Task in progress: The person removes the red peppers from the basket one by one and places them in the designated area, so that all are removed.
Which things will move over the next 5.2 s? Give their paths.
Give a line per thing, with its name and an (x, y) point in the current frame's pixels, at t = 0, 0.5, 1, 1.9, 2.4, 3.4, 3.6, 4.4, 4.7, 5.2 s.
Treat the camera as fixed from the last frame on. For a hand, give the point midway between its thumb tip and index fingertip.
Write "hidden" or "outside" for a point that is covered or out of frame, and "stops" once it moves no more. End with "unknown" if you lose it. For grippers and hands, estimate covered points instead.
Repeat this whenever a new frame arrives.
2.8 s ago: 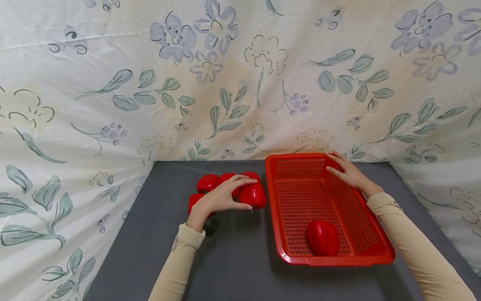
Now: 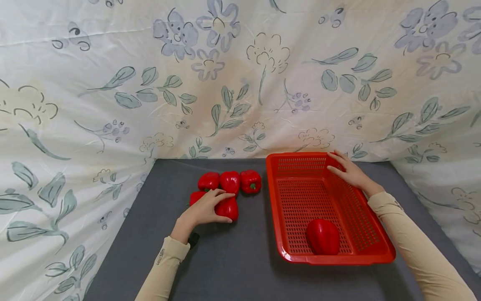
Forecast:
left hand: (234, 209) (237, 207) (246, 203) (273, 199) (291, 204) (319, 220) (321, 222) (329, 229) (331, 233) (331, 236)

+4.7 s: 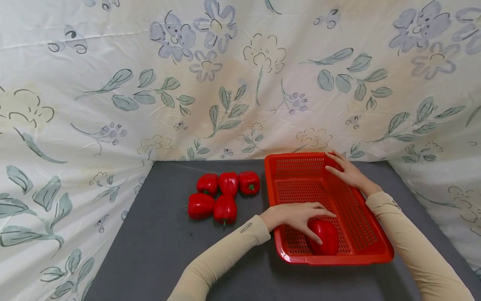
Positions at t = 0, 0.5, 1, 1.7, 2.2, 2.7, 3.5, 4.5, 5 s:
red bell pepper: (322, 237) (322, 237) (322, 237) (322, 236) (323, 234) (323, 231) (322, 222) (312, 208) (308, 205)
left hand: (329, 231) (329, 234) (329, 236) (329, 234) (330, 233) (330, 230) (326, 220) (314, 207) (310, 204)

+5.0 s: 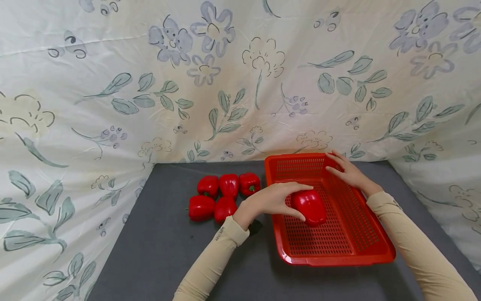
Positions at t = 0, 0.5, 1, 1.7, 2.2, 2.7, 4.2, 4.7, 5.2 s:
red bell pepper: (308, 207) (303, 205) (295, 203) (281, 198) (270, 198) (262, 197) (251, 202) (249, 203) (249, 205)
left hand: (310, 205) (306, 202) (297, 201) (282, 197) (270, 197) (261, 197) (253, 201) (252, 204) (253, 205)

